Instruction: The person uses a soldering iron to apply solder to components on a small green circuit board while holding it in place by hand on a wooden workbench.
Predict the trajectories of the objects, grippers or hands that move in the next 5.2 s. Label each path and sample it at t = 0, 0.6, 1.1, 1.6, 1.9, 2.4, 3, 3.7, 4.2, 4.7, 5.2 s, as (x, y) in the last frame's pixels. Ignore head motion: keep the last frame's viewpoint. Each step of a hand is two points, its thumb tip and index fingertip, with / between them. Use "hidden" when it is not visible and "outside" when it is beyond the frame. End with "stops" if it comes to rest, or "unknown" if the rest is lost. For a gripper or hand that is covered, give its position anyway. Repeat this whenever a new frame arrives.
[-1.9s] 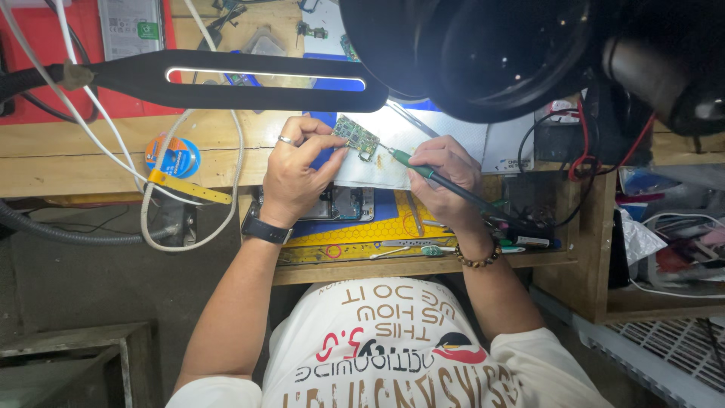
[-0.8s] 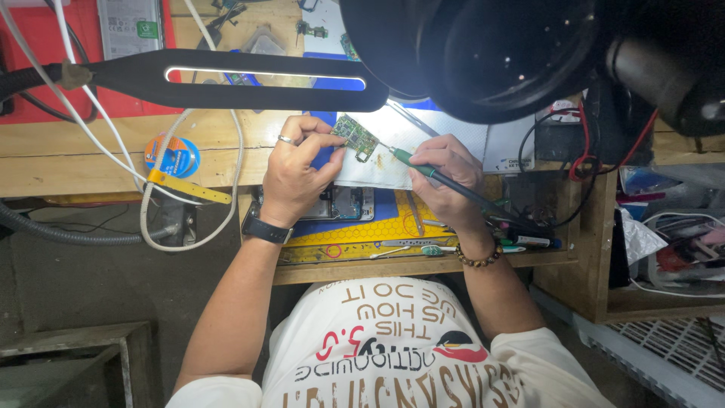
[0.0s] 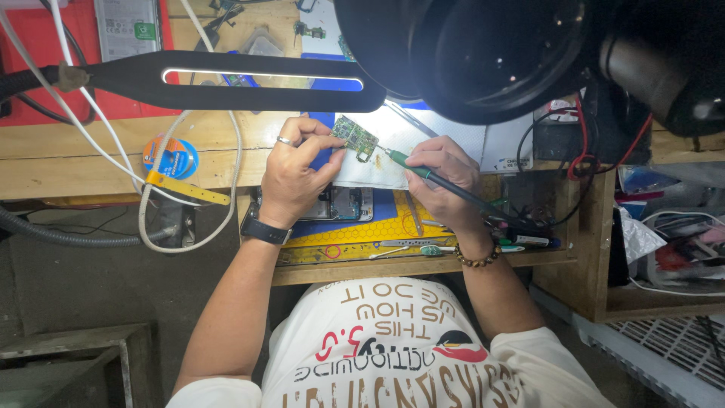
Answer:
green and black soldering iron: (443, 182) (444, 181) (445, 182) (446, 181) (451, 180) (468, 179) (470, 175) (469, 173) stops
small green circuit board: (356, 137) (357, 136) (360, 136) (362, 136) (365, 135) (385, 146) (386, 144) (386, 141) (382, 139) (382, 136) (387, 140)
left hand: (343, 153)/(340, 145) (345, 152)/(340, 143) (347, 150)/(343, 143) (350, 150)/(345, 143) (352, 149)/(348, 143) (365, 148)/(359, 140) (365, 146)/(362, 134) (364, 145)/(358, 138) (362, 147)/(354, 140) (364, 143)/(351, 134) (367, 143)/(357, 125)
right hand: (408, 170)/(410, 162) (408, 169)/(410, 160) (410, 169)/(412, 161) (411, 169)/(414, 161) (414, 167)/(416, 159) (432, 167)/(437, 157) (431, 165)/(438, 156) (431, 162)/(438, 153) stops

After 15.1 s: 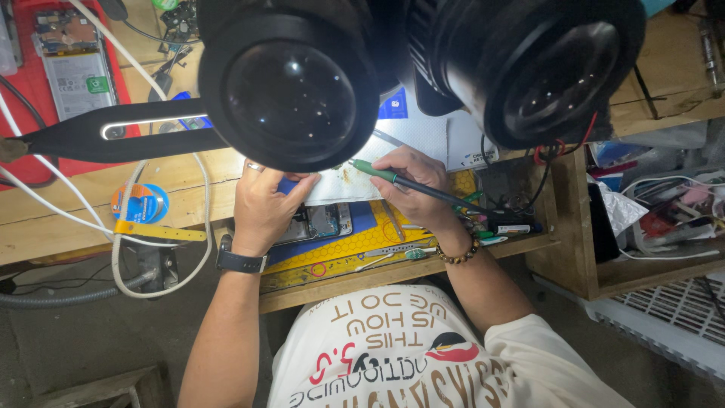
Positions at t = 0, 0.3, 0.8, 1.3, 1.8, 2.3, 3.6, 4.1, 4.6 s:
green and black soldering iron: (410, 184) (411, 182) (411, 182) (412, 183) (413, 183) (413, 184) (412, 185) (392, 194) (391, 192)
small green circuit board: (336, 166) (336, 166) (336, 165) (335, 164) (335, 164) (333, 164) (335, 168) (301, 166) (298, 166)
left hand: (315, 177)/(304, 172) (316, 176)/(306, 169) (316, 176)/(307, 168) (317, 176)/(308, 168) (319, 177)/(310, 170) (318, 178)/(309, 171) (316, 179)/(306, 172) (301, 186)/(284, 186) (299, 186)/(283, 187)
right hand: (373, 178)/(378, 167) (373, 177)/(378, 165) (373, 177)/(377, 166) (374, 177)/(378, 166) (375, 177)/(378, 166) (376, 179)/(381, 166) (374, 180)/(378, 169) (355, 188)/(359, 179) (353, 183)/(358, 173)

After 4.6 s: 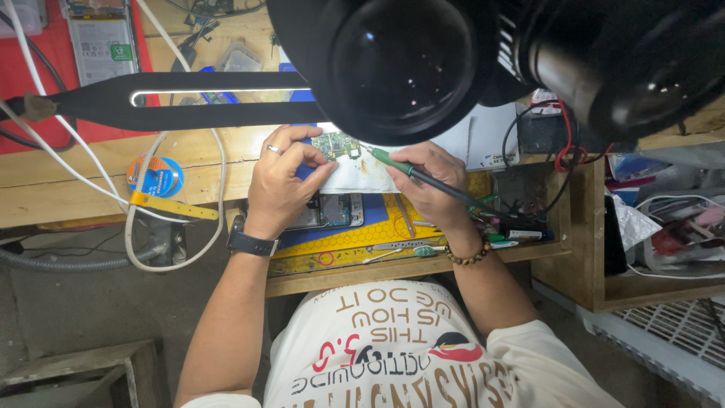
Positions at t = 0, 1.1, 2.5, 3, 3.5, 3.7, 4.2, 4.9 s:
green and black soldering iron: (427, 179) (438, 183) (442, 178) (444, 178) (442, 177) (442, 176) (436, 178) (405, 187)
small green circuit board: (334, 145) (358, 151) (359, 143) (361, 143) (359, 143) (360, 142) (364, 151) (319, 154)
left hand: (333, 166)/(318, 166) (347, 168)/(335, 160) (352, 163)/(341, 158) (354, 163)/(342, 159) (350, 164)/(341, 161) (351, 162)/(342, 158) (346, 163)/(336, 158) (318, 175)/(303, 174)
right hand: (388, 168)/(395, 157) (401, 170)/(405, 159) (406, 168)/(412, 154) (407, 168)/(413, 154) (406, 167)/(411, 152) (407, 166)/(412, 152) (401, 165)/(405, 153) (372, 177)/(374, 168)

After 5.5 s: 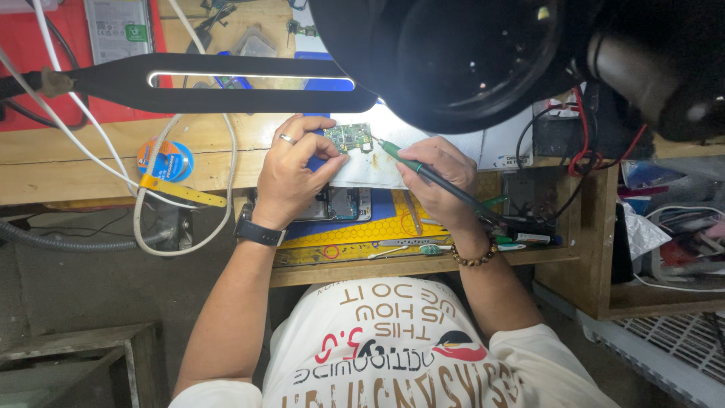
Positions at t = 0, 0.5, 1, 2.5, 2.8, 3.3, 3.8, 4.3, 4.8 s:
green and black soldering iron: (432, 176) (432, 173) (433, 174) (433, 176) (433, 176) (449, 179) (458, 178) (457, 178) (460, 173)
small green circuit board: (348, 138) (348, 136) (349, 136) (350, 137) (350, 137) (380, 144) (375, 137) stops
left hand: (344, 158)/(328, 158) (345, 157)/(329, 157) (346, 159)/(331, 157) (347, 158)/(332, 159) (347, 159)/(333, 159) (361, 157)/(353, 144) (367, 158)/(356, 153) stops
right hand: (399, 163)/(402, 156) (398, 163)/(402, 153) (399, 164)/(403, 154) (399, 166)/(402, 156) (399, 166)/(401, 157) (416, 168)/(420, 156) (424, 167)/(429, 155) (422, 169)/(430, 155) (424, 166)/(435, 152)

